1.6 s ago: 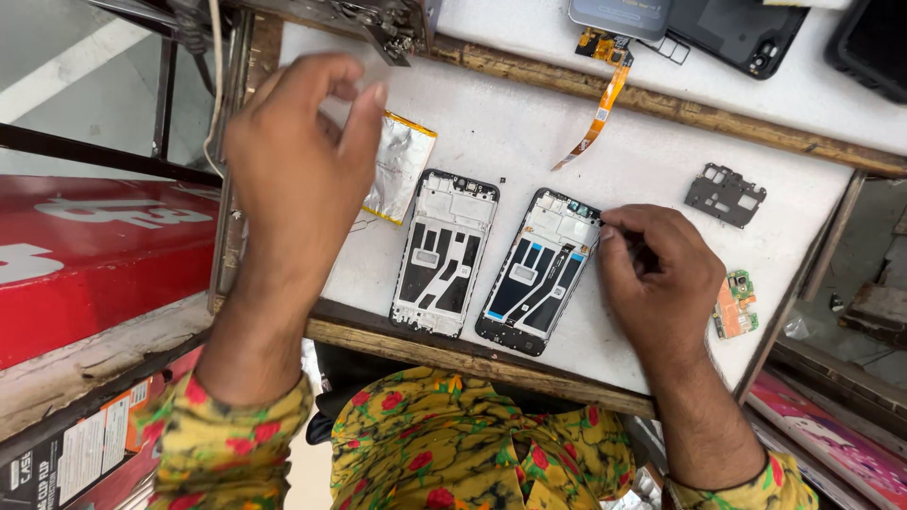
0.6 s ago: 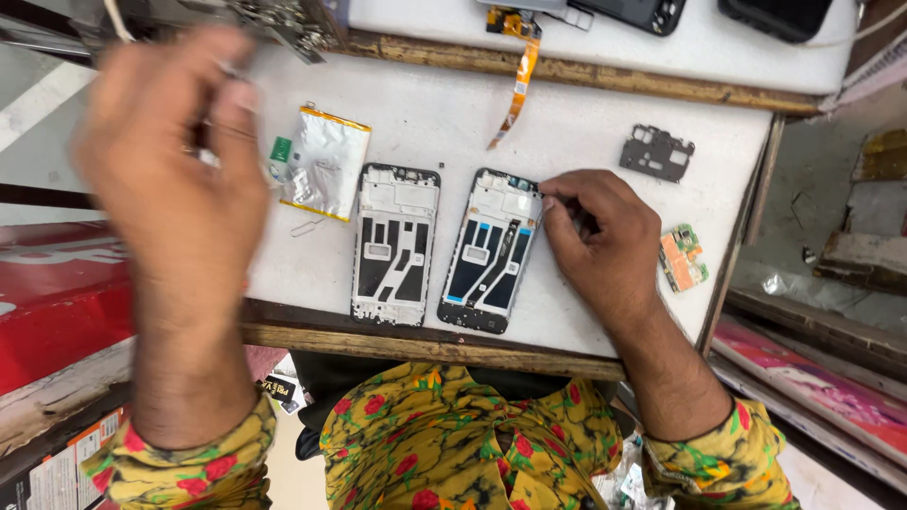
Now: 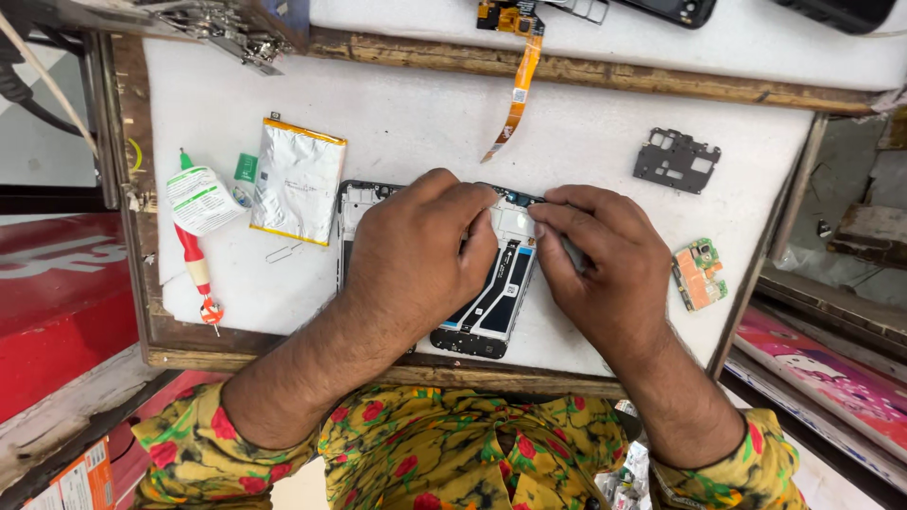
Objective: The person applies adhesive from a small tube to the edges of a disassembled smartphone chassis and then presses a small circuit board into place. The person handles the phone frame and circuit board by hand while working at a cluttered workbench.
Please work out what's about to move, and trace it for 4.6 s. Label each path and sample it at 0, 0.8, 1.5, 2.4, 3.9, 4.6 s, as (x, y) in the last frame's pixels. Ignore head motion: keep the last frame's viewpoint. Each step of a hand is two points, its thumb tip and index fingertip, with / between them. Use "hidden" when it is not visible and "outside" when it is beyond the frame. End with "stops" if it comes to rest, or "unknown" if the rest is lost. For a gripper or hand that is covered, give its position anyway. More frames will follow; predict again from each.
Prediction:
left hand: (484, 222)/(488, 198) (495, 232)/(490, 210) (492, 230)/(502, 205) (492, 238)/(503, 210) (502, 215)/(494, 203) (493, 220)/(509, 194)

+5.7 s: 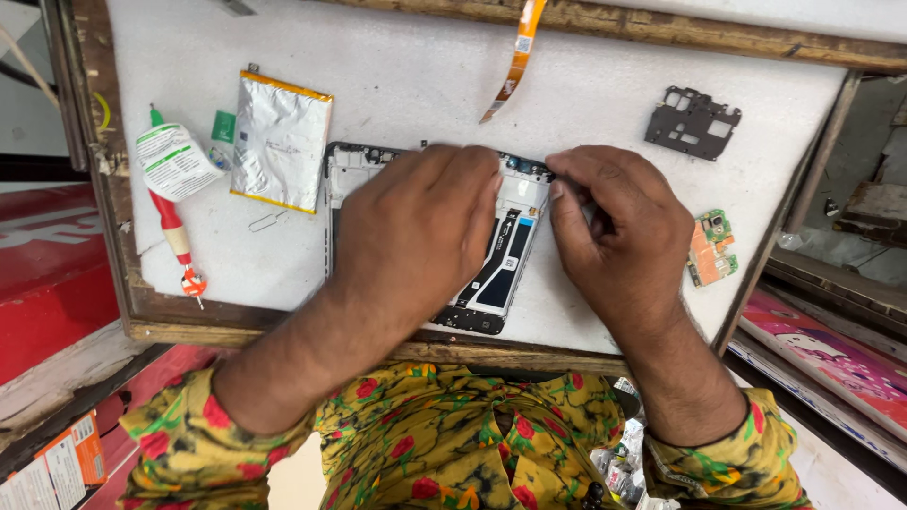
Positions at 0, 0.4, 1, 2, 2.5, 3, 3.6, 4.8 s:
phone chassis with blue tabs: (493, 245) (493, 245) (522, 263) (544, 262) (544, 255) (534, 276) (508, 278) (520, 276)
left hand: (493, 182)/(488, 168) (510, 345)/(508, 333) (492, 268)/(500, 246) (536, 243)/(533, 219) (533, 248)/(527, 231) (524, 239)/(520, 222) (501, 247)/(508, 221) (499, 257)/(514, 218)
right hand: (560, 186)/(560, 162) (562, 210)/(564, 185) (589, 238)/(601, 197) (609, 249)/(593, 210) (603, 251)/(593, 222) (606, 246)/(594, 225) (598, 229)/(592, 203) (594, 225)/(596, 195)

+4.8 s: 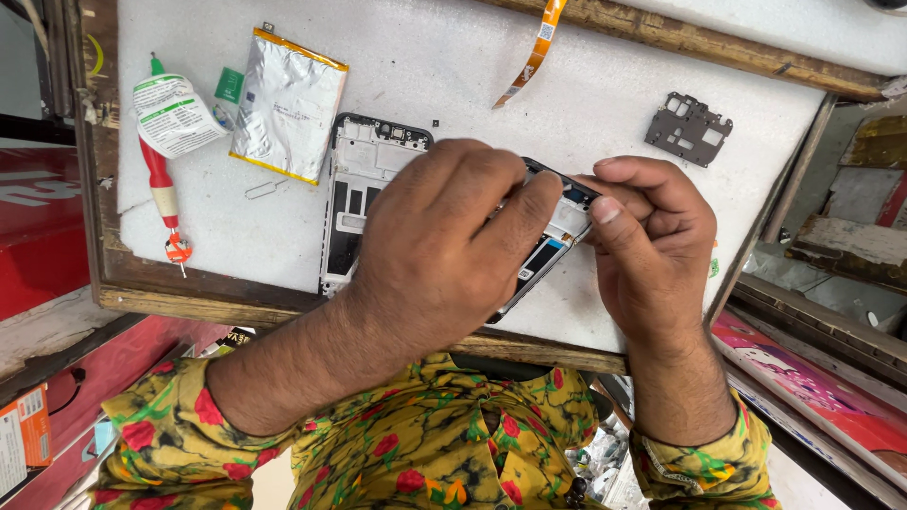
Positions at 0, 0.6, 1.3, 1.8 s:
left hand: (522, 220)/(544, 177) (533, 212)/(549, 174) (528, 197)/(546, 171) (516, 189)/(543, 169)

